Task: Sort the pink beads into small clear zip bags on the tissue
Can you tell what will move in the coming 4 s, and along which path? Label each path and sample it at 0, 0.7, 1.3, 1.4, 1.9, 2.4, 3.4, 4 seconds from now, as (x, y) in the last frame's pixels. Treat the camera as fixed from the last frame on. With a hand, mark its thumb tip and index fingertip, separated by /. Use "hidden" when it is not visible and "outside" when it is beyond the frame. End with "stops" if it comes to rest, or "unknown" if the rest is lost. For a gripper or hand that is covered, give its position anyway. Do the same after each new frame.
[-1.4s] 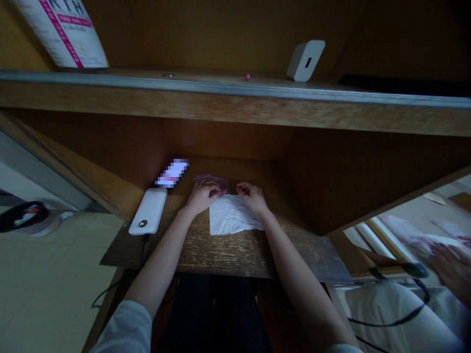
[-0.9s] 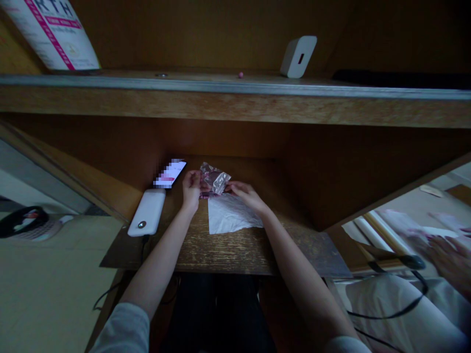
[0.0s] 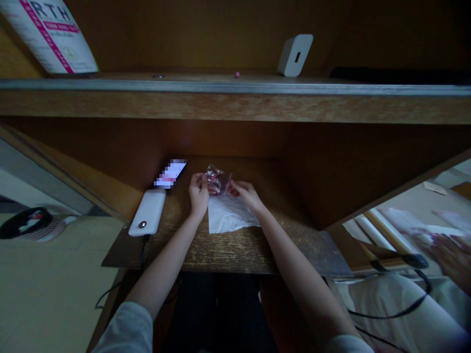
small clear zip bag: (222, 182) (238, 181) (234, 194) (234, 194) (232, 191) (232, 190) (227, 198) (223, 211)
white tissue: (233, 214) (233, 214) (233, 214) (233, 218) (228, 227) stops
left hand: (205, 174)/(205, 177) (240, 185)/(237, 184) (236, 191)/(233, 202) (235, 189)/(231, 202) (230, 188)/(227, 194) (230, 187)/(230, 193) (221, 201)/(221, 200) (222, 204)/(215, 188)
right hand: (230, 181)/(227, 189) (238, 179)/(240, 186) (233, 186)/(236, 195) (234, 185)/(236, 194) (232, 185)/(234, 193) (234, 184)/(238, 192) (233, 198)/(237, 201) (231, 208)/(230, 205)

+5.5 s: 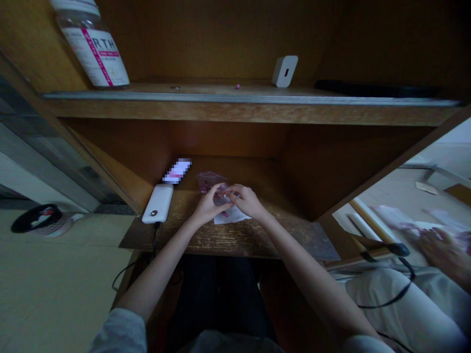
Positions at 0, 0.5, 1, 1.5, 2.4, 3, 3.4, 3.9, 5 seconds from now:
small clear zip bag: (224, 198) (227, 196) (228, 193) (229, 192) (225, 193) (219, 184) (213, 189) (213, 190) (203, 202)
left hand: (230, 202)/(225, 185) (216, 192)/(217, 191) (221, 184)/(222, 182) (237, 200)/(226, 177) (225, 186)/(221, 177) (211, 176)/(207, 170) (205, 184)/(202, 181) (204, 186)/(201, 181) (201, 216)/(204, 207)
right hand: (227, 193)/(222, 195) (236, 184)/(233, 190) (237, 184)/(233, 186) (236, 188)/(236, 191) (232, 187)/(234, 195) (229, 188)/(234, 197) (229, 195)/(232, 199) stops

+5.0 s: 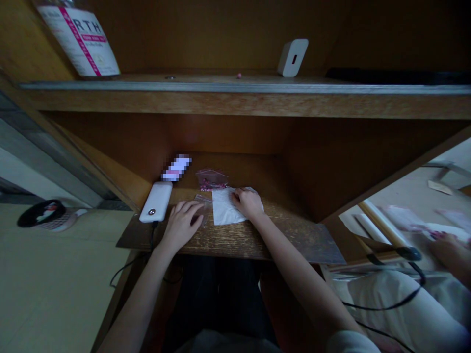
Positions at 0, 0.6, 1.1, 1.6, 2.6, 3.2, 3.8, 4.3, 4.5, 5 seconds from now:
small clear zip bag: hidden hidden hidden hidden hidden (222, 174) (240, 172) (229, 185) stops
left hand: (200, 216)/(204, 207) (210, 218)/(210, 206) (213, 187)/(213, 182) (219, 183)/(217, 177) (215, 180)/(218, 179) (210, 171)/(210, 173) (225, 179)/(225, 179) (227, 183)/(227, 182) stops
right hand: (232, 195)/(235, 198) (239, 185)/(240, 193) (241, 204)/(240, 203) (243, 201)/(244, 202) (243, 201)/(241, 199) (230, 173)/(229, 177) (238, 170)/(239, 178) (225, 184)/(228, 189) stops

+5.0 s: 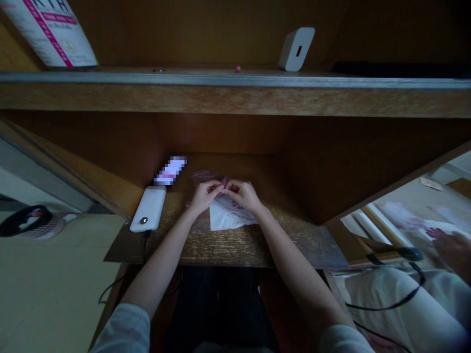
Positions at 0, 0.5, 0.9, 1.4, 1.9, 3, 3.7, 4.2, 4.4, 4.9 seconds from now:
left hand: (223, 186)/(225, 188) (222, 185)/(224, 189) (220, 187)/(221, 190) (217, 186)/(219, 189) (217, 187)/(219, 189) (222, 188)/(221, 197) (228, 193)/(221, 172) stops
right hand: (221, 191)/(225, 194) (222, 190)/(226, 193) (224, 187)/(226, 191) (223, 187)/(225, 189) (223, 188)/(224, 189) (230, 181)/(229, 183) (229, 181)/(226, 180) (229, 182)/(226, 183) (227, 184)/(223, 185) (227, 182)/(226, 188)

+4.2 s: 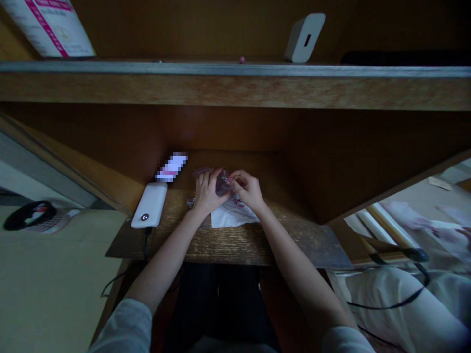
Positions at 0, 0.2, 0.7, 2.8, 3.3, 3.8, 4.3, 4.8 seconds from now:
small clear zip bag: (224, 185) (224, 187) (226, 185) (226, 184) (227, 183) (225, 179) (217, 178) (213, 177)
left hand: (229, 190)/(223, 169) (227, 191)/(223, 171) (226, 192)/(224, 171) (221, 181)/(219, 169) (222, 181)/(221, 168) (216, 178)/(215, 165) (208, 173)/(205, 161) (204, 172)/(201, 160)

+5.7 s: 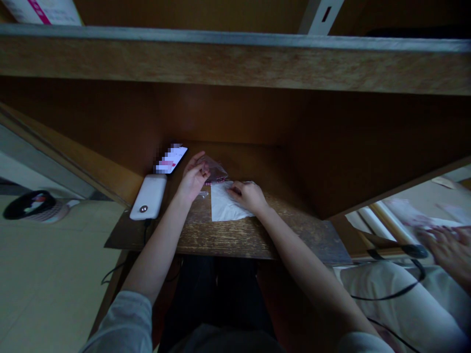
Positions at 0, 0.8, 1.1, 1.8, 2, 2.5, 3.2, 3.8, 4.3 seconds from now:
small clear zip bag: (215, 170) (215, 170) (215, 170) (208, 169) (203, 162) (193, 207) (198, 206) (198, 197) (198, 197)
left hand: (206, 163)/(202, 150) (207, 164)/(203, 151) (206, 164)/(203, 151) (206, 161)/(203, 153) (195, 161)/(192, 155) (192, 219)/(191, 209) (196, 214)/(195, 204) (207, 211)/(206, 194) (211, 185)/(210, 177)
right hand: (229, 191)/(232, 191) (229, 186)/(230, 187) (232, 187)/(232, 188) (239, 182)/(239, 183) (237, 188)/(235, 186) (238, 192)/(236, 188) (233, 189)/(230, 187) (236, 185)/(234, 184) (238, 184)/(235, 183)

